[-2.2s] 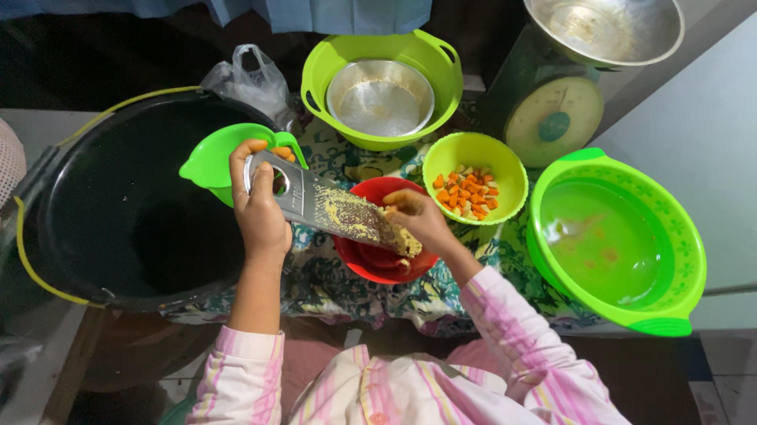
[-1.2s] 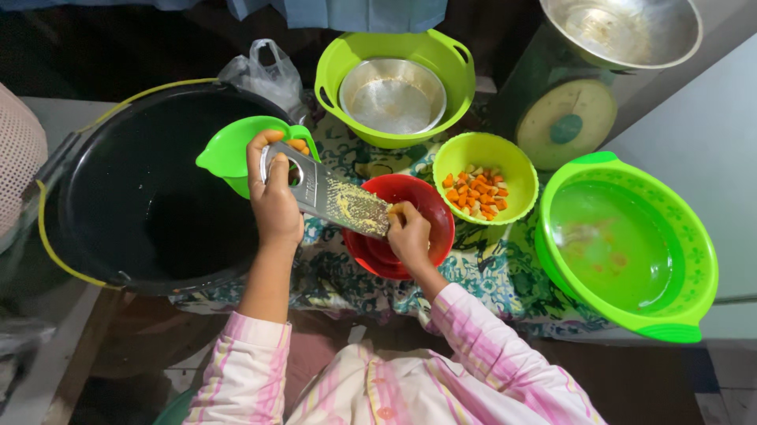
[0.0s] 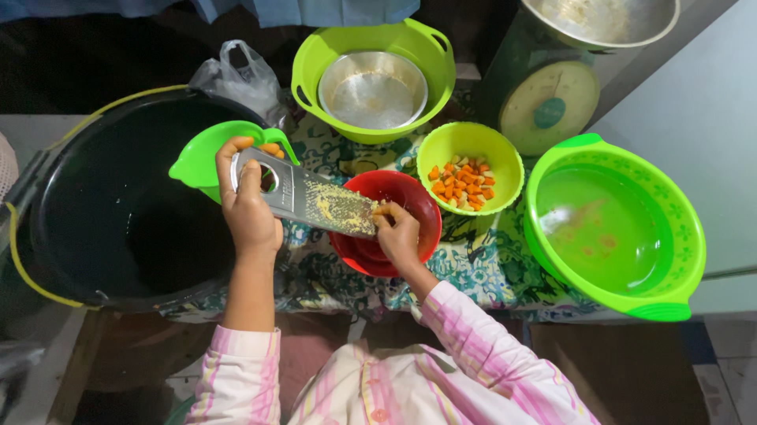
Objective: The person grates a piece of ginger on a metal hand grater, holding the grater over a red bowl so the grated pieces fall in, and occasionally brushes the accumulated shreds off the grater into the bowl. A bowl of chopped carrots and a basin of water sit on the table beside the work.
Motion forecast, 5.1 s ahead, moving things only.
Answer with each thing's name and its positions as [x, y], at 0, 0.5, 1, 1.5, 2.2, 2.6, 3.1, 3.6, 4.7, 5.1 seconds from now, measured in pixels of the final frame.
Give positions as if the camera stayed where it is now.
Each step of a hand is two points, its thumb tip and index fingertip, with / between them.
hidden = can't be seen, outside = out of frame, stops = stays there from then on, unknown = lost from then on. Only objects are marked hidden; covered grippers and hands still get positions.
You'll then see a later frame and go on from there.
small ginger stub: [378, 214] [395, 219] hidden hidden hidden hidden hidden hidden hidden hidden
yellowish ginger piece: hidden hidden hidden hidden [376, 209] [381, 208] [374, 205] [357, 203] [311, 207] [368, 213]
right hand: [377, 214]/[376, 210] [405, 216]/[394, 210] [474, 156]/[477, 151] [476, 172]/[472, 165] [379, 213]/[375, 207] [376, 206]/[376, 204] [375, 206]/[374, 203] [360, 205]/[358, 202] [321, 213]/[322, 209] [371, 220]/[370, 215]

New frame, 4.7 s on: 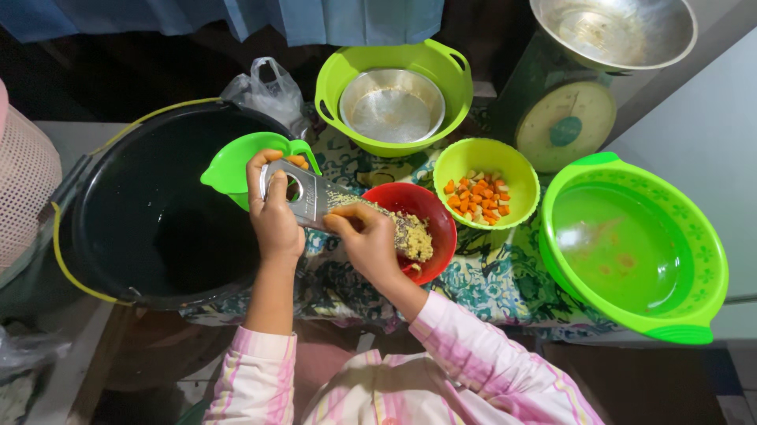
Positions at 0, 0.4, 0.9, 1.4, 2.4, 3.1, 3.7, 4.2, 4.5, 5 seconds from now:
yellowish ginger piece: [328, 216] [383, 225] [353, 216] [347, 215] [373, 221] [371, 218] [344, 213] [349, 213] [378, 217] [355, 217]
right hand: [337, 223]/[338, 219] [385, 231]/[384, 227] [364, 224]/[363, 219] [357, 224]/[357, 221] [374, 224]/[374, 220] [372, 222]/[371, 218] [354, 221]/[352, 215] [357, 220]/[355, 216] [375, 219]/[375, 217] [362, 223]/[357, 218]

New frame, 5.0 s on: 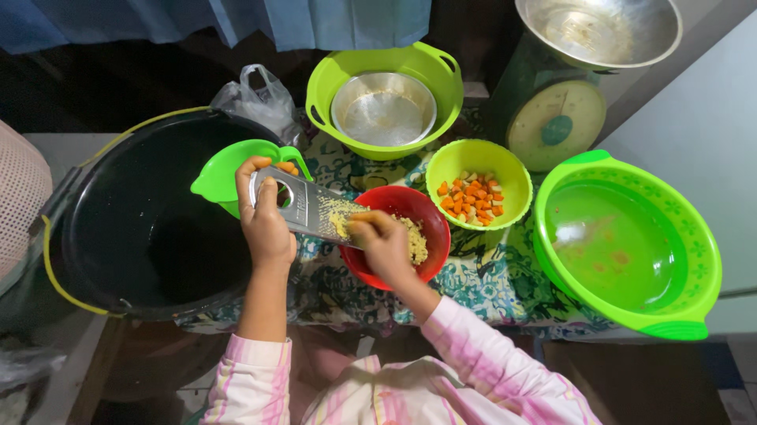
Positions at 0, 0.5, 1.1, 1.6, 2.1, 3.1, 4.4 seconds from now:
yellowish ginger piece: [350, 221] [372, 217] [394, 218] [371, 224] [368, 222] [359, 220] [386, 231]
right hand: [357, 227]/[352, 222] [371, 219]/[368, 217] [394, 218]/[395, 211] [370, 227]/[371, 220] [369, 225]/[367, 222] [363, 225]/[361, 218] [390, 230]/[390, 225]

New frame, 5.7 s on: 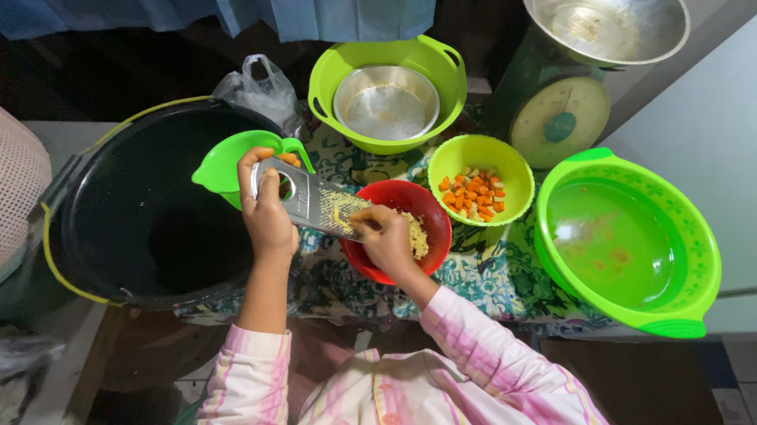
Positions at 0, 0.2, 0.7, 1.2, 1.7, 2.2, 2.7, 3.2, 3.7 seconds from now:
yellowish ginger piece: [354, 220] [389, 222] [390, 219] [386, 217] [368, 213] [368, 212] [379, 213] [373, 208] [363, 209]
right hand: [360, 224]/[360, 220] [386, 220]/[386, 215] [386, 220]/[386, 216] [389, 218]/[389, 213] [371, 217]/[371, 214] [370, 214]/[369, 213] [378, 215]/[376, 213] [377, 213]/[374, 206] [369, 213]/[365, 207]

